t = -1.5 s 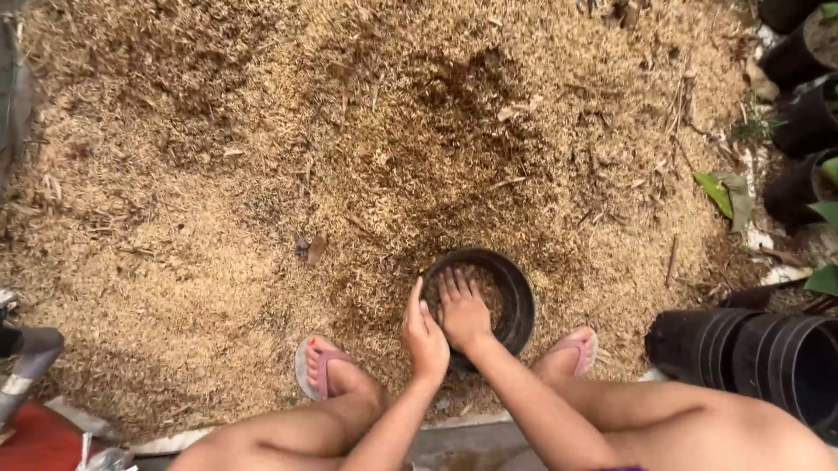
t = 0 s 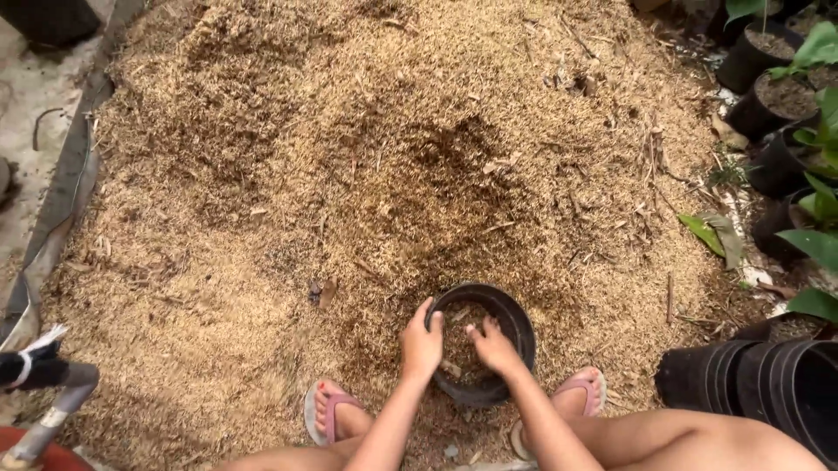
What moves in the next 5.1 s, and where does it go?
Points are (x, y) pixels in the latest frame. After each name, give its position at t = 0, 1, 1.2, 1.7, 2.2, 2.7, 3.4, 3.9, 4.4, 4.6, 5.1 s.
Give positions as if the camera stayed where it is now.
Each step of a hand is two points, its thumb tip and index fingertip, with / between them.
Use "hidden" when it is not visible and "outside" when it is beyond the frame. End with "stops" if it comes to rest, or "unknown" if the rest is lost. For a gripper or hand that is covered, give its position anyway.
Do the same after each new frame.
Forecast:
left hand: (442, 314)/(436, 301) (440, 319)/(423, 301) (435, 317)/(437, 296) (433, 316)/(436, 297) (428, 332)/(422, 314) (428, 352)/(420, 341) (440, 347)/(429, 336) (428, 332)/(427, 317) (428, 317)/(426, 304) (422, 319)/(425, 304) (431, 306)/(433, 293)
right hand: (465, 329)/(485, 320) (456, 346)/(470, 319) (452, 330)/(469, 312) (447, 359)/(454, 333) (455, 345)/(452, 334) (452, 331)/(461, 315) (453, 323)/(472, 301) (478, 313)/(475, 299) (438, 325)/(460, 303) (469, 322)/(465, 317) (441, 334)/(457, 309)

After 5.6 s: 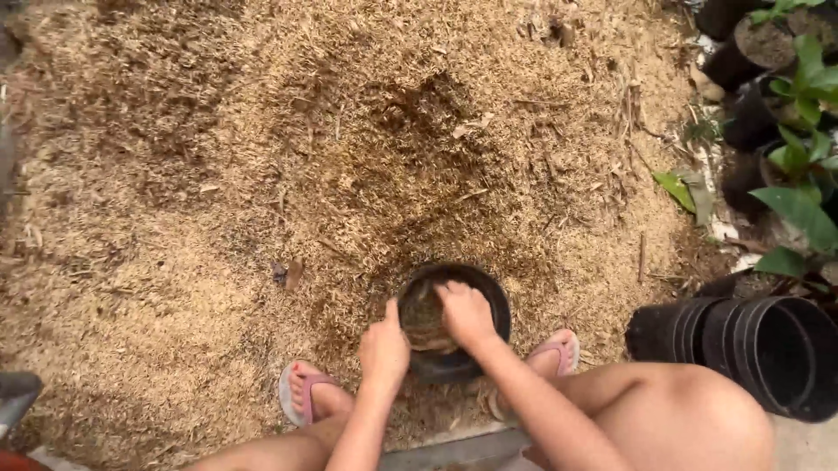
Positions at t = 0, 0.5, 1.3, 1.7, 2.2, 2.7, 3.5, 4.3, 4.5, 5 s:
flat tan wood chip: hidden hidden hidden hidden hidden hidden (479, 265) (470, 241) stops
left hand: (401, 318)/(396, 303) (406, 313)/(408, 280) (409, 314)/(414, 283) (411, 301)/(413, 313) (412, 305)/(409, 270) (402, 328)/(403, 301) (407, 317)/(403, 294) (401, 301)/(400, 280) stops
right hand: (437, 327)/(442, 287) (413, 305)/(432, 286) (436, 313)/(448, 283) (450, 293)/(448, 293) (426, 298)/(437, 273) (439, 304)/(421, 289) (488, 284)/(486, 267) (447, 327)/(438, 302) (430, 341)/(436, 312) (432, 319)/(431, 307)

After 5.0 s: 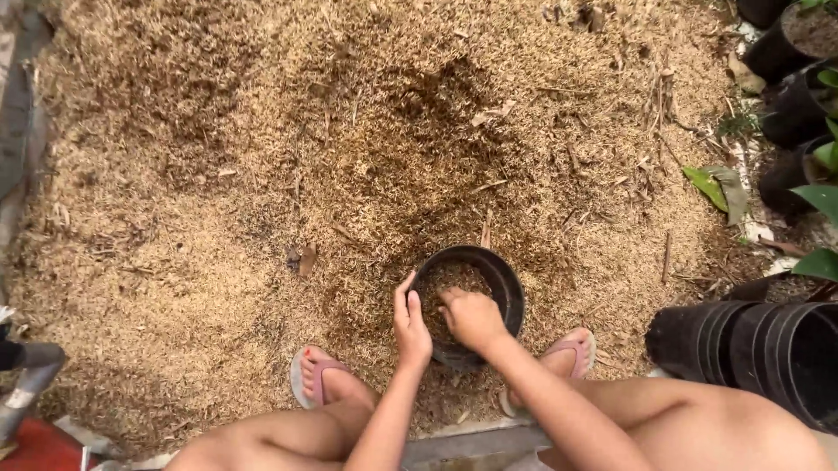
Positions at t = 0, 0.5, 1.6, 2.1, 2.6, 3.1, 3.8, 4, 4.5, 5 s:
handful of rice husks: hidden hidden hidden (408, 197) (434, 264) (443, 303) hidden hidden hidden hidden
thin dry twig: hidden hidden hidden hidden hidden hidden (421, 257) (421, 258) (453, 245) (445, 242)
right hand: (443, 309)/(443, 296) (437, 312)/(449, 310) (411, 236)/(390, 159) (414, 222)/(400, 198) (439, 303)/(419, 259) (469, 324)/(453, 295) (440, 274)/(441, 272) (429, 288)/(434, 277) (441, 294)/(448, 283) (456, 233)/(455, 226)

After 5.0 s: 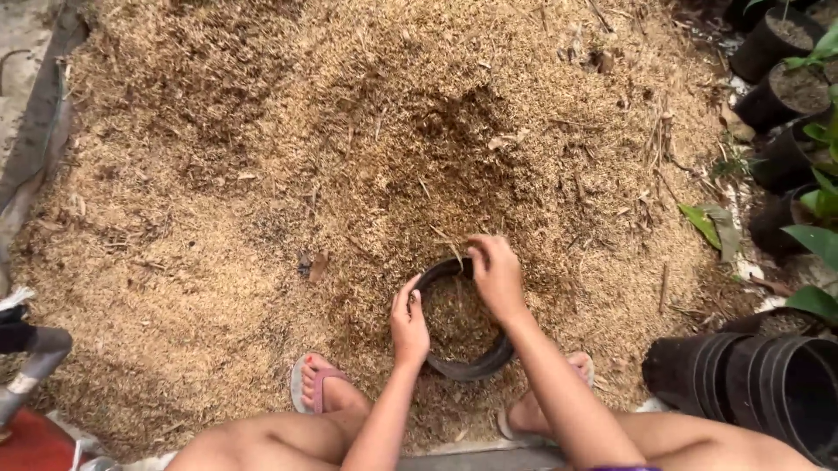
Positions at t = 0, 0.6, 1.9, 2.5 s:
right hand: (468, 248)/(467, 241) (509, 226)/(511, 206) (465, 241)/(481, 202) (410, 235)/(390, 230)

